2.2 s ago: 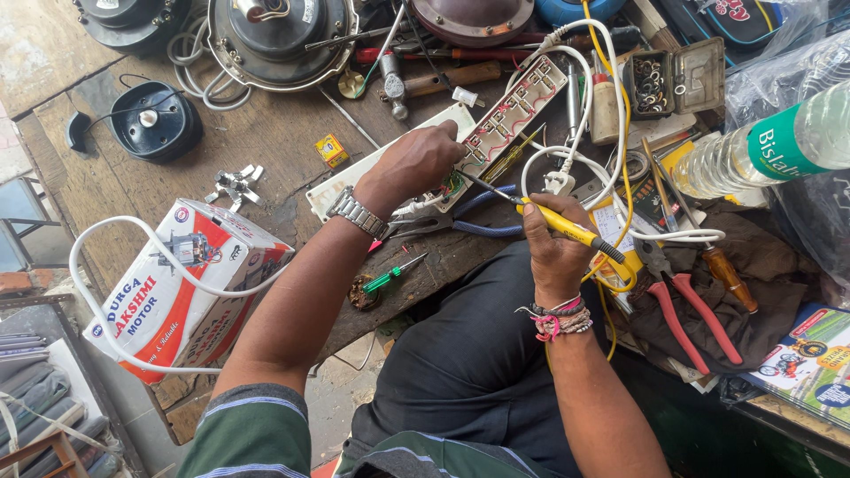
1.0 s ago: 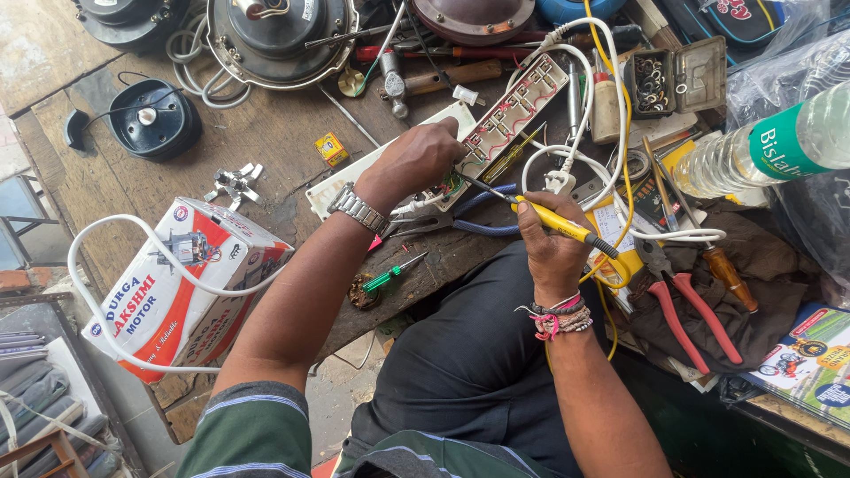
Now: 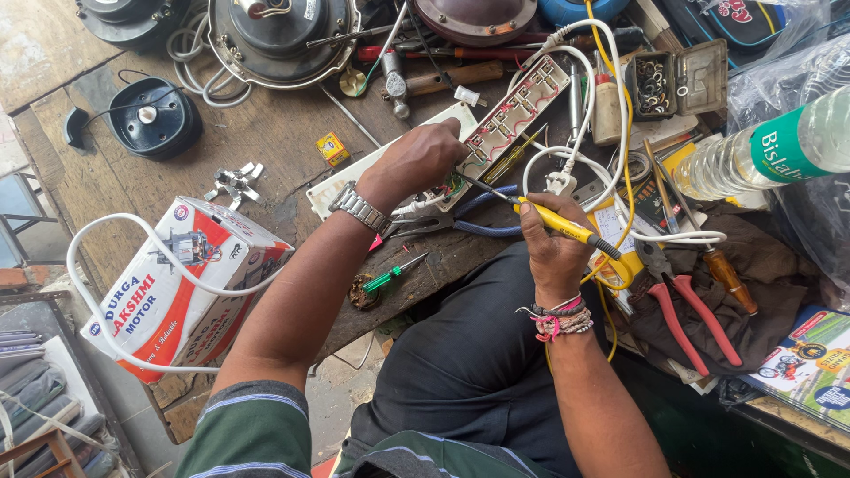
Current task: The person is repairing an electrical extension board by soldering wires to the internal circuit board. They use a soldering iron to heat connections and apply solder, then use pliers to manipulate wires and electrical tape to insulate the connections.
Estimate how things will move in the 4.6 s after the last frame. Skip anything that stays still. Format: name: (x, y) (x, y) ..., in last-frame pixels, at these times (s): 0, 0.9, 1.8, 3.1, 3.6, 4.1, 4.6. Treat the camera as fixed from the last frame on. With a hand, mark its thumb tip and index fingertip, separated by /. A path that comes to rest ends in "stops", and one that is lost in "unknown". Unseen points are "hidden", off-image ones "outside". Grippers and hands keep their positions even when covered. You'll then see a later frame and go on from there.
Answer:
right hand: (524, 205)/(529, 199) (529, 206)/(537, 198) (535, 208)/(540, 200) (544, 206)/(550, 201) (537, 206)/(542, 198) stops

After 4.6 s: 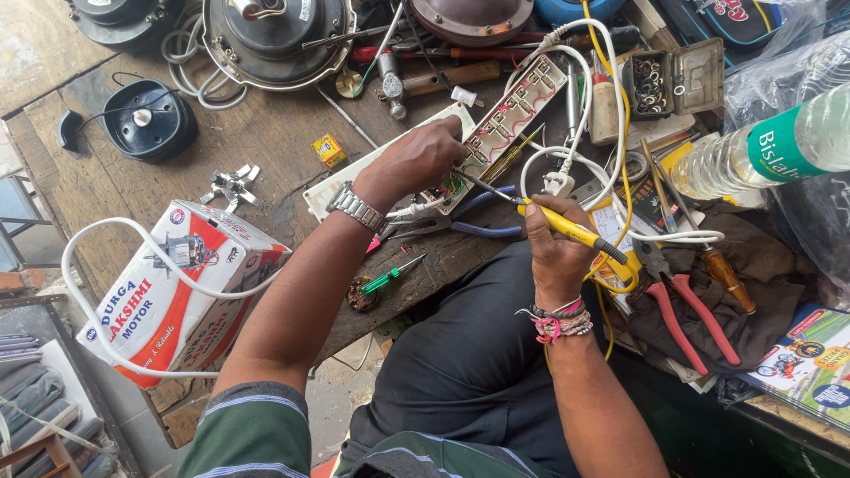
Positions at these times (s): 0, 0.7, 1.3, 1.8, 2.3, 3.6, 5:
yellow soldering iron: (552, 219) (551, 219) (559, 222) (573, 225) (572, 224) (498, 228) (419, 178)
left hand: (452, 155)/(460, 160) (454, 154)/(457, 162) (452, 155)/(460, 161) (454, 155)/(459, 161) (456, 151)/(453, 161) (465, 281)/(464, 276) (463, 289)/(458, 268)
right hand: (529, 207)/(535, 198) (529, 207)/(534, 198) (541, 208)/(546, 202) (555, 209)/(562, 204) (554, 208)/(560, 204) (481, 225)/(485, 208) (397, 180)/(407, 162)

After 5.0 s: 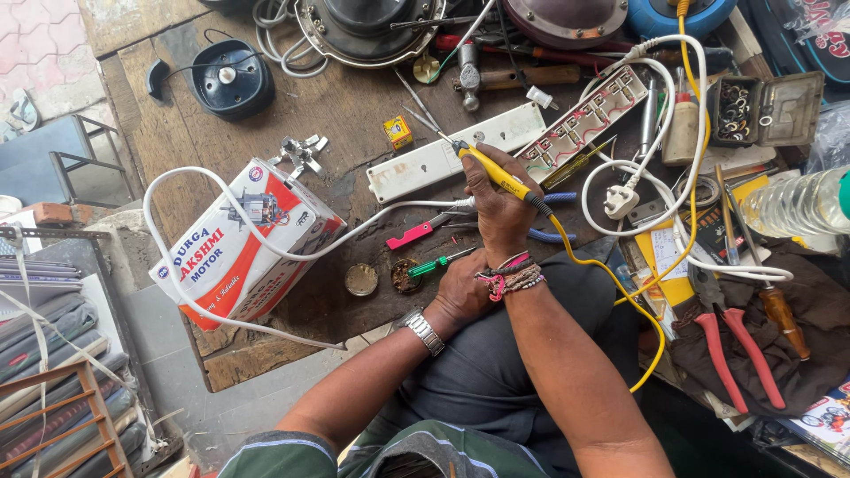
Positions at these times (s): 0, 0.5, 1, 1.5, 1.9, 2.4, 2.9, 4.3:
yellow soldering iron: (487, 165) (497, 171) (607, 295) (601, 276) stops
left hand: (503, 282)/(502, 261) (506, 278)/(508, 261) (505, 254)/(491, 205) (506, 258)/(496, 216) stops
right hand: (467, 162)/(477, 147) (477, 165)/(488, 150) (594, 278)/(606, 274) (582, 260)/(596, 249) stops

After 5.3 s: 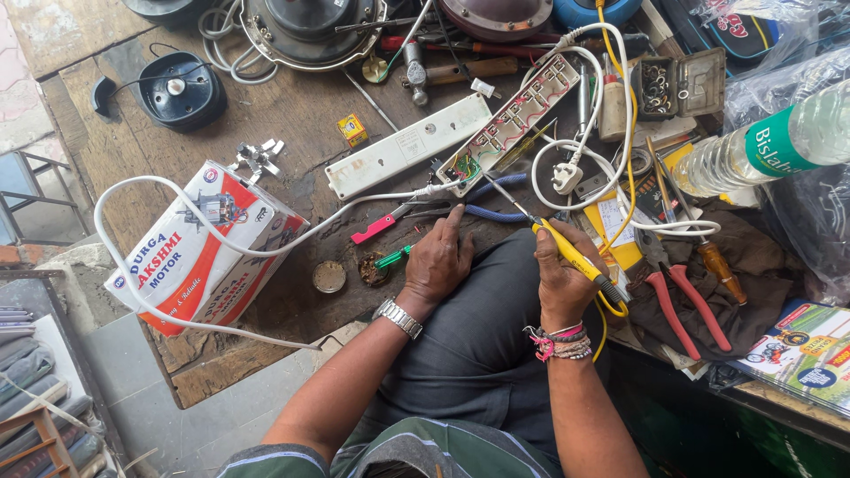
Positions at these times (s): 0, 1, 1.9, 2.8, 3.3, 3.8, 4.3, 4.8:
yellow soldering iron: (559, 242) (557, 240) (601, 218) (404, 47) (391, 69) (408, 85) stops
left hand: (471, 238)/(459, 204) (471, 240)/(459, 205) (471, 239)/(460, 206) (467, 236)/(458, 207) (471, 233)/(464, 207) (473, 238)/(464, 209) (477, 233)/(473, 220) (478, 237)/(474, 225)
right hand: (541, 232)/(552, 223) (536, 230)/(549, 219) (587, 203)/(600, 201) (412, 9)/(413, 38) (416, 5)/(444, 56) (471, 300)/(476, 291) (500, 219)/(505, 207) (678, 286)/(700, 279)

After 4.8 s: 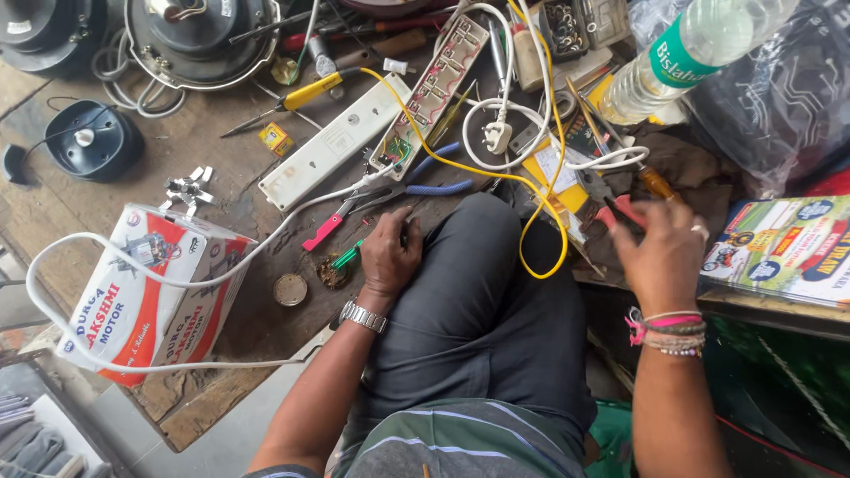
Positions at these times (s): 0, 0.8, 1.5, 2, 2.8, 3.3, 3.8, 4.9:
red-handled pliers: (618, 212) (682, 239) (421, 197) (410, 192) (404, 191) (407, 191) (446, 211) (628, 210)
left hand: (416, 221)/(409, 209) (408, 164)/(399, 157) (407, 156)/(404, 150) (406, 158)/(405, 150) (403, 157)/(399, 152) (402, 154)/(399, 149) (397, 152)/(391, 141) (406, 154)/(400, 155)
right hand: (617, 219)/(635, 207) (646, 306)/(638, 297) (411, 217)/(402, 199) (393, 208)/(390, 197) (391, 206)/(387, 200) (396, 198)/(389, 202) (448, 252)/(437, 217) (626, 256)/(637, 218)

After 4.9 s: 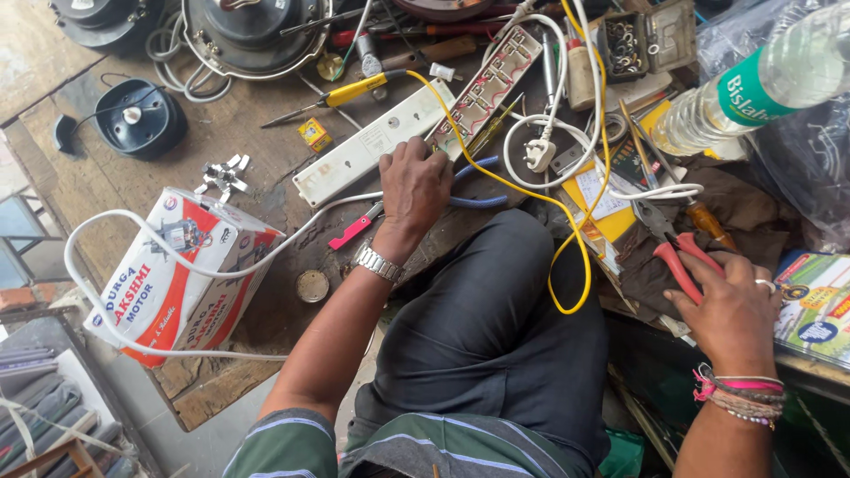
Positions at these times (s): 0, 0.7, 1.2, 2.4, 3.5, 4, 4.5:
black electrical tape roll: hidden hidden hidden (468, 243) (424, 201) (403, 215) (401, 222)
left hand: (450, 166)/(444, 167) (438, 242)/(432, 237) (319, 231)/(311, 239) (395, 229)/(399, 202) (399, 221)/(405, 199) (409, 235)/(407, 232) (411, 251)/(404, 229)
right hand: (667, 296)/(685, 258) (454, 247)/(455, 233) (441, 227)/(444, 216) (451, 235)/(454, 225) (433, 224)/(428, 214) (421, 240)/(420, 223) (416, 239)/(419, 217)

